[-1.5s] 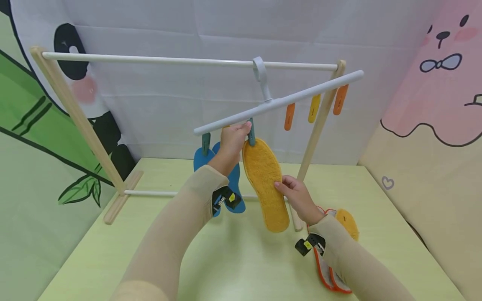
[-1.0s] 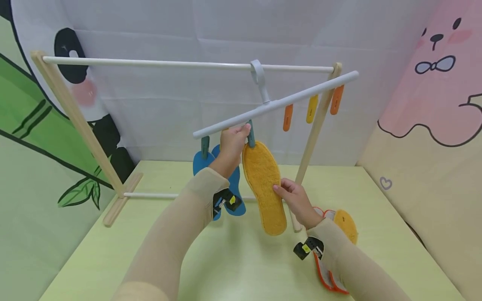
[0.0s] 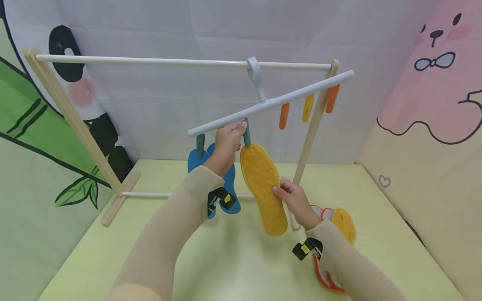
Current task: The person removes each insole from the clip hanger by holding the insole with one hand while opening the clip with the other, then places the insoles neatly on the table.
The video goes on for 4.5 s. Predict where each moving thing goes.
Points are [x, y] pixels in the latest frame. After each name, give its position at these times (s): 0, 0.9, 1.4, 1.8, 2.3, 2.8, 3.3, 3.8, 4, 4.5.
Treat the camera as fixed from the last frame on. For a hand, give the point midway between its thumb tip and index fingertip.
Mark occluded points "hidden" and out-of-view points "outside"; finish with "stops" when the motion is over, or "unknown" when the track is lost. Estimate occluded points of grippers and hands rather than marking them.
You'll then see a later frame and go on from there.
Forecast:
yellow insole: [264, 188] [268, 191] [271, 192] [278, 193] [282, 196] [291, 195] [296, 198] [304, 202] [308, 206] [314, 208]
right hand: [265, 188] [270, 190] [273, 190] [279, 191] [283, 193] [291, 192] [296, 195] [303, 199] [307, 201] [313, 202]

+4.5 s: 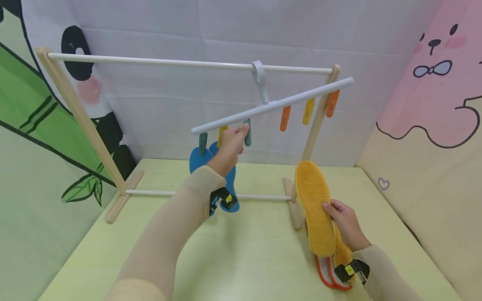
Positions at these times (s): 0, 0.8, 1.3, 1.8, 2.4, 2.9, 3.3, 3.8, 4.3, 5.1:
yellow insole: [315, 207] [323, 215] [322, 221] [323, 223] [326, 229] [330, 232] [337, 236] [340, 239] stops
right hand: [314, 202] [319, 210] [319, 216] [320, 216] [323, 222] [327, 225] [335, 228] [339, 231] [337, 238] [342, 235]

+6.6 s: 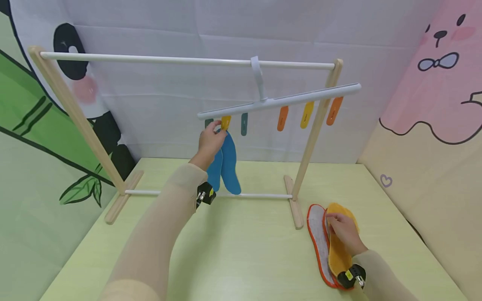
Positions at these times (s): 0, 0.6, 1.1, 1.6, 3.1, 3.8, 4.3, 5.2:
blue insole: [229, 164] [229, 164] [229, 164] [229, 164] [249, 186] [256, 194] stops
white clip hanger with colored clips: [274, 103] [279, 103] [281, 101] [279, 103] [286, 103] stops
left hand: [216, 126] [222, 131] [226, 133] [224, 135] [237, 141] [237, 135] stops
right hand: [321, 216] [310, 212] [296, 198] [287, 190] [259, 182] [256, 186] stops

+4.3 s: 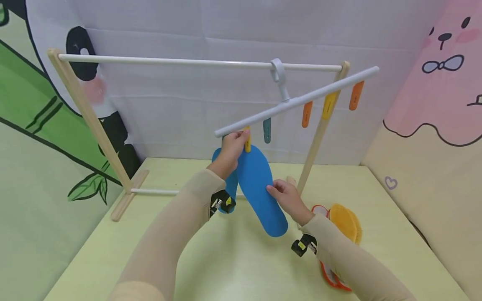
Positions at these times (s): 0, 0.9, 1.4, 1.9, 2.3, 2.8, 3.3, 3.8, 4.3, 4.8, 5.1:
blue insole: [261, 189] [259, 189] [261, 190] [263, 192] [263, 192] [261, 196] [264, 198] [266, 199] [269, 200] [274, 199] [277, 198]
right hand: [260, 187] [259, 189] [261, 190] [263, 190] [263, 190] [262, 194] [263, 195] [264, 196] [267, 196] [270, 195] [273, 194]

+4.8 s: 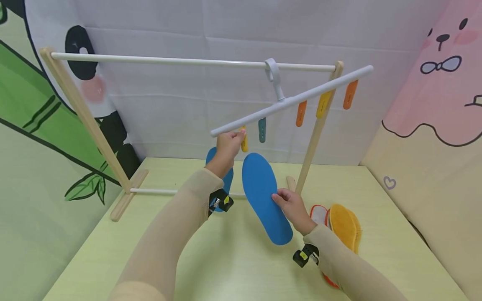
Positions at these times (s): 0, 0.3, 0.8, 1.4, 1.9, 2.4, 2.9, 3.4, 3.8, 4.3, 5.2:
blue insole: [266, 197] [268, 196] [269, 194] [273, 194] [276, 195] [283, 195] [288, 197] [296, 198] [303, 199] [311, 202] [325, 211]
left hand: [239, 135] [237, 133] [233, 131] [233, 131] [235, 131] [235, 132] [235, 132] [234, 130] [234, 130] [234, 130] [230, 129]
right hand: [265, 195] [268, 194] [269, 191] [272, 192] [276, 191] [283, 191] [289, 192] [296, 194] [304, 194] [311, 197] [324, 206]

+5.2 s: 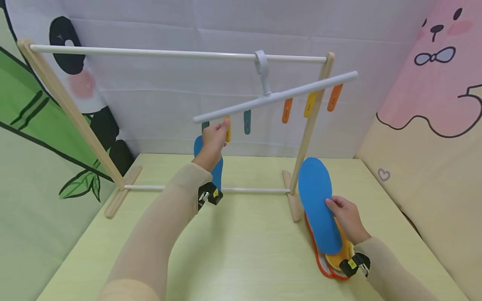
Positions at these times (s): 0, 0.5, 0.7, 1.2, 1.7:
blue insole: [319, 205] [328, 206] [331, 206] [334, 209] hidden
right hand: [318, 200] [327, 201] [329, 202] [333, 203] unknown

